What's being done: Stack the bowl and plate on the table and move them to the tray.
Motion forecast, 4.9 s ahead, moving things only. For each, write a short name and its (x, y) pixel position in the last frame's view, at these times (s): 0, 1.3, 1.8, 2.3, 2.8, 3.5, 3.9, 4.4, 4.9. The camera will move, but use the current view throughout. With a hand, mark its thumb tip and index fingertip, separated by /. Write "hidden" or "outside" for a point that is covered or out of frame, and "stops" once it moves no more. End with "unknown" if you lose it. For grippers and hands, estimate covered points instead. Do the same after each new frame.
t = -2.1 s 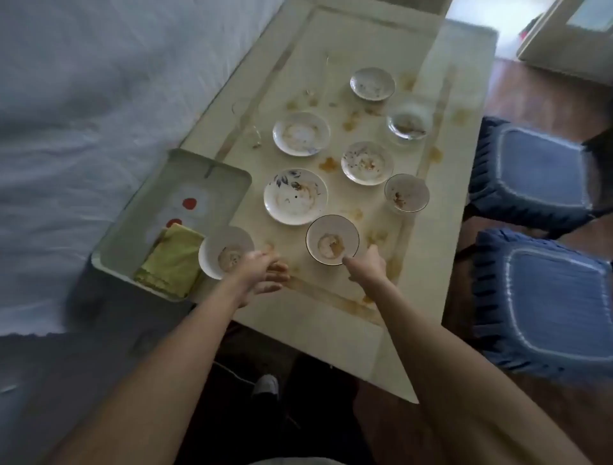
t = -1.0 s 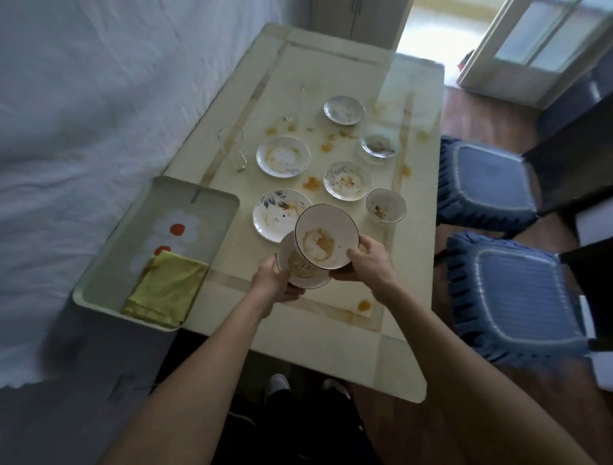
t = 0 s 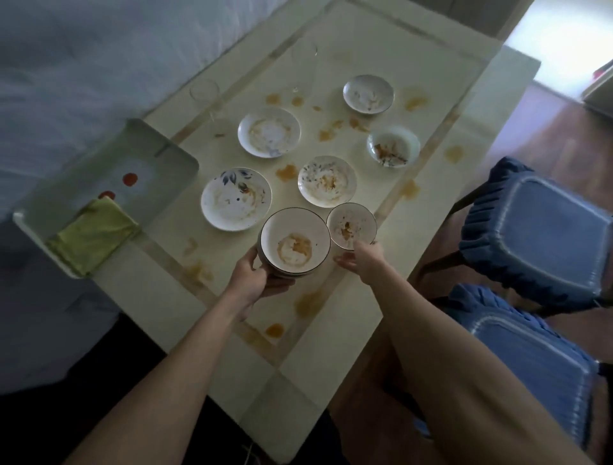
white bowl with dark rim: (295, 241) (224, 214) (129, 183) (99, 162) (39, 184) hidden hidden hidden hidden
small white bowl with dark rim: (351, 226) (231, 211) (133, 180) (101, 160) (42, 182) (37, 182) stops
large plate with blue leaf pattern: (236, 198) (236, 198) (236, 198) (236, 198) (236, 198) (236, 198) (236, 198) (217, 194) (238, 172)
white plate with yellow stain: (269, 132) (269, 132) (269, 132) (269, 132) (269, 132) (269, 132) (269, 132) (265, 128) (265, 158)
left hand: (272, 264)/(275, 245) (205, 229)/(207, 213) (106, 203)/(106, 178) (63, 159)/(93, 177) (20, 191)/(41, 201) (157, 185)/(155, 178) (202, 201)/(203, 200) (185, 190)/(189, 182) (220, 184)/(214, 170)
right hand: (355, 249)/(356, 244) (250, 220)/(242, 207) (144, 185)/(150, 178) (114, 162)/(114, 159) (49, 181)/(59, 181) (210, 177)/(210, 183) (263, 176)/(272, 174) (269, 146)/(275, 148) (286, 180)/(285, 172)

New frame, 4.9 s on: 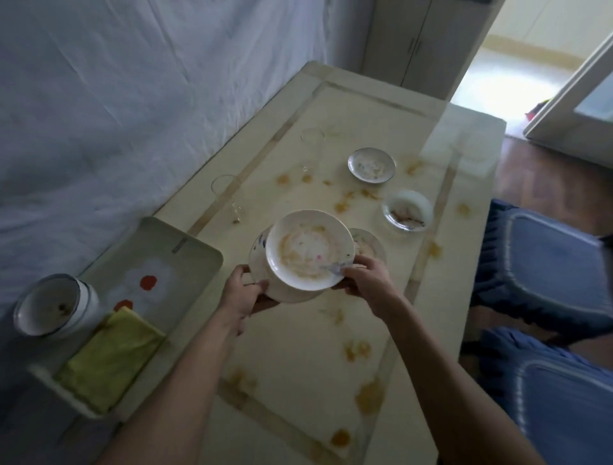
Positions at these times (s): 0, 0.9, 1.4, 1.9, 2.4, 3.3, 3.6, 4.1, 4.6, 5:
large plate with blue leaf pattern: (285, 268) (383, 335) (353, 291) (339, 293) hidden hidden hidden hidden hidden hidden
white plate with yellow stain: (310, 249) (373, 314) (342, 288) (328, 291) (365, 233) (381, 218) (377, 220) (375, 213) (379, 197) (384, 208)
small speckled floral plate: (366, 248) (366, 248) (366, 248) (347, 220) (369, 220) (375, 216) (371, 220) (371, 213) hidden hidden
small white plate with thin rim: (372, 166) (372, 166) (372, 166) (372, 166) (372, 166) (372, 166) (375, 165) (360, 167) (379, 195) (376, 210)
left hand: (269, 284)/(259, 270) (361, 373)/(333, 335) (353, 337)/(328, 315) (352, 331)/(314, 325) (384, 266)/(344, 256) (404, 242)/(369, 239) (400, 243)/(370, 240) (398, 235)/(368, 233) (404, 221)/(370, 219) (409, 232)/(376, 230)
right hand: (340, 272)/(337, 263) (429, 326)/(420, 322) (392, 270)/(394, 266) (380, 234)/(374, 234) (418, 216)/(410, 219) (432, 187)/(433, 188) (399, 174)/(396, 176) (402, 159)/(395, 161) (418, 171)/(417, 169) (423, 184)/(422, 181)

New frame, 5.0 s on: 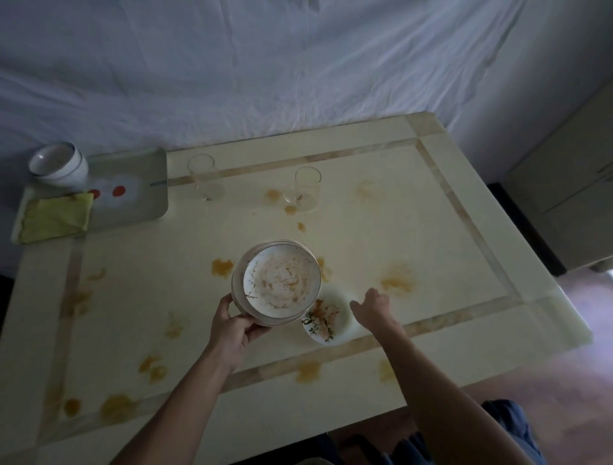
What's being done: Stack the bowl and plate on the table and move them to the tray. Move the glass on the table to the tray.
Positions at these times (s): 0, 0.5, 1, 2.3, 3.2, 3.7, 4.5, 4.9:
white plate with yellow stain: (276, 283) (246, 289) hidden hidden hidden hidden hidden hidden
small white plate with thin rim: (282, 280) (252, 286) (199, 293) hidden hidden hidden hidden hidden
pale green dish with food scraps: (331, 317) (324, 267) (211, 282) (121, 194) (129, 169) stops
clear glass mug: (204, 176) (204, 176) (204, 176) (204, 176) (204, 176) (204, 176) (212, 180) (157, 189)
clear glass mug: (306, 188) (306, 188) (306, 188) (306, 188) (306, 188) (306, 188) (300, 190) (211, 179)
left hand: (258, 321)/(244, 293) (229, 333)/(215, 304) (181, 336)/(167, 307) (85, 203)/(95, 206) (103, 180)/(112, 179) (168, 175)/(164, 158) (214, 182)/(220, 171) (163, 193)/(165, 170)
right hand: (355, 301)/(366, 298) (348, 287)/(343, 282) (251, 272)/(246, 276) (134, 203)/(135, 197) (129, 184)/(133, 186) (214, 179)/(207, 174) (292, 193)/(288, 176) (203, 187)/(209, 157)

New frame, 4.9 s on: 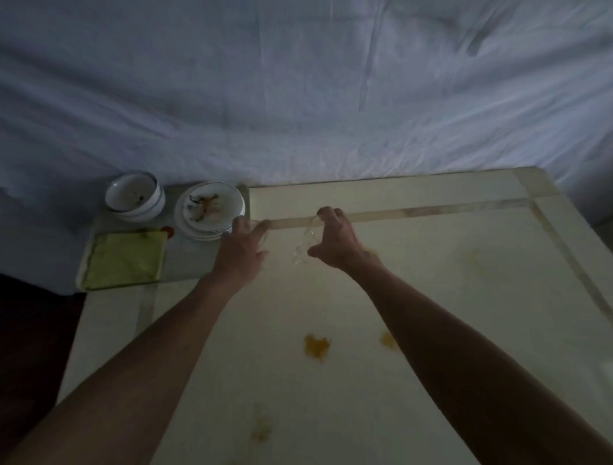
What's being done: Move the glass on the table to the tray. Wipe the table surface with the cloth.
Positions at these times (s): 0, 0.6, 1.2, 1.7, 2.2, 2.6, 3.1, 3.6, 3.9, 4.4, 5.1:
clear glass mug: (251, 244) (182, 252) (198, 250) stops
clear glass mug: (317, 240) (231, 247) (224, 244) stops
yellow folded cloth: (125, 258) (125, 258) (125, 258) (125, 258) (125, 258) (125, 258) (120, 258) (95, 261) (69, 310) (130, 309) (164, 334)
left hand: (264, 255)/(267, 227) (183, 263)/(186, 229) (196, 264)/(172, 217) (83, 346)/(56, 300) outside outside (84, 282)/(90, 282) (67, 268)/(73, 257) (19, 308)/(27, 308) (69, 333)/(92, 321) (93, 351)/(109, 300)
right hand: (313, 252)/(320, 214) (225, 258)/(218, 224) (224, 259)/(203, 212) (162, 333)/(161, 280) (42, 419)/(45, 376) (78, 339)/(87, 322) (129, 280)/(144, 279) (68, 254)/(73, 244) (76, 307)/(82, 300) (141, 333)/(143, 324) (121, 334)/(160, 310)

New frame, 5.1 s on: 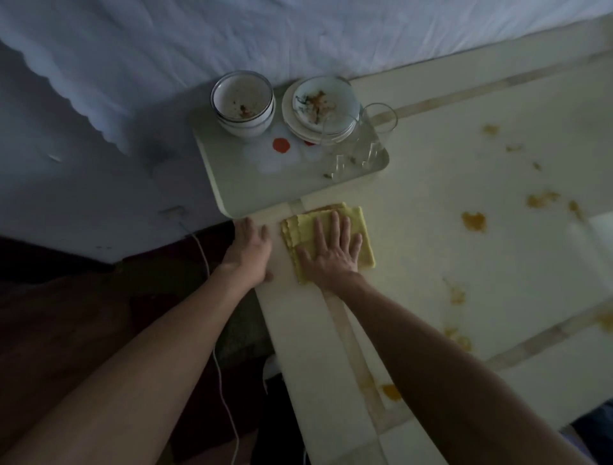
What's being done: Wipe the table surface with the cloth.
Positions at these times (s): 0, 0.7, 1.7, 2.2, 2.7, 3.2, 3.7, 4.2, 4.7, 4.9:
yellow folded cloth: (328, 242) (339, 279) (386, 428) (433, 421) (457, 309) (458, 316) (401, 231) (449, 323) (494, 386) (495, 348)
left hand: (268, 270)/(261, 222) (293, 342)/(280, 278) outside/(315, 418) (380, 438)/(382, 383) (415, 341)/(402, 274) (397, 327)/(384, 261) (382, 312)/(359, 249) (377, 315)/(364, 272) (433, 388)/(433, 329) (441, 352)/(434, 298)
right hand: (299, 247)/(319, 219) (312, 293)/(325, 257) (357, 455)/(372, 402) (402, 433)/(426, 390) (431, 316)/(448, 284) (436, 333)/(442, 296) (379, 237)/(392, 210) (427, 336)/(438, 301) (468, 394)/(484, 355) (469, 353)/(485, 318)

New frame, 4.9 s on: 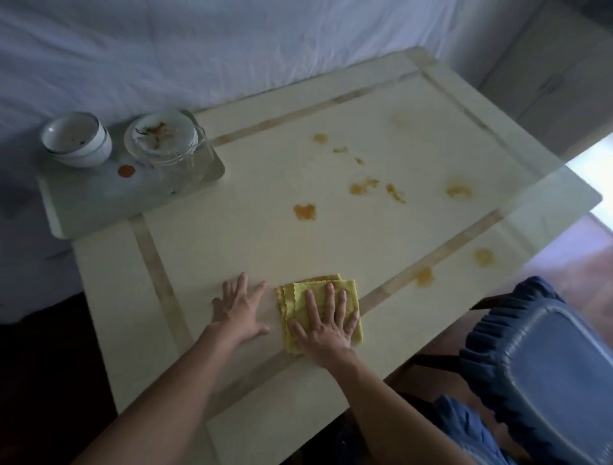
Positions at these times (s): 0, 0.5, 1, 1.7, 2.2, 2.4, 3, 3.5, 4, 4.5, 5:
yellow folded cloth: (320, 314) (307, 208) (313, 219) (377, 296) (418, 283) (446, 269) (479, 232) (428, 238) (408, 214) (351, 163) (328, 150)
left hand: (270, 326)/(264, 279) (282, 257)/(266, 205) (281, 254)/(265, 205) (348, 323)/(340, 270) (389, 326)/(380, 263) (409, 304)/(401, 246) (435, 279)/(432, 226) (384, 264)/(360, 224) (371, 249)/(341, 200) (338, 202)/(301, 170) (337, 200)/(299, 169)
right hand: (290, 321)/(309, 289) (283, 216)/(295, 194) (292, 229)/(300, 206) (350, 300)/(367, 276) (396, 280)/(414, 262) (425, 265)/(441, 250) (458, 231)/(469, 215) (407, 251)/(408, 226) (389, 232)/(386, 206) (334, 175)/(330, 156) (315, 165)/(307, 148)

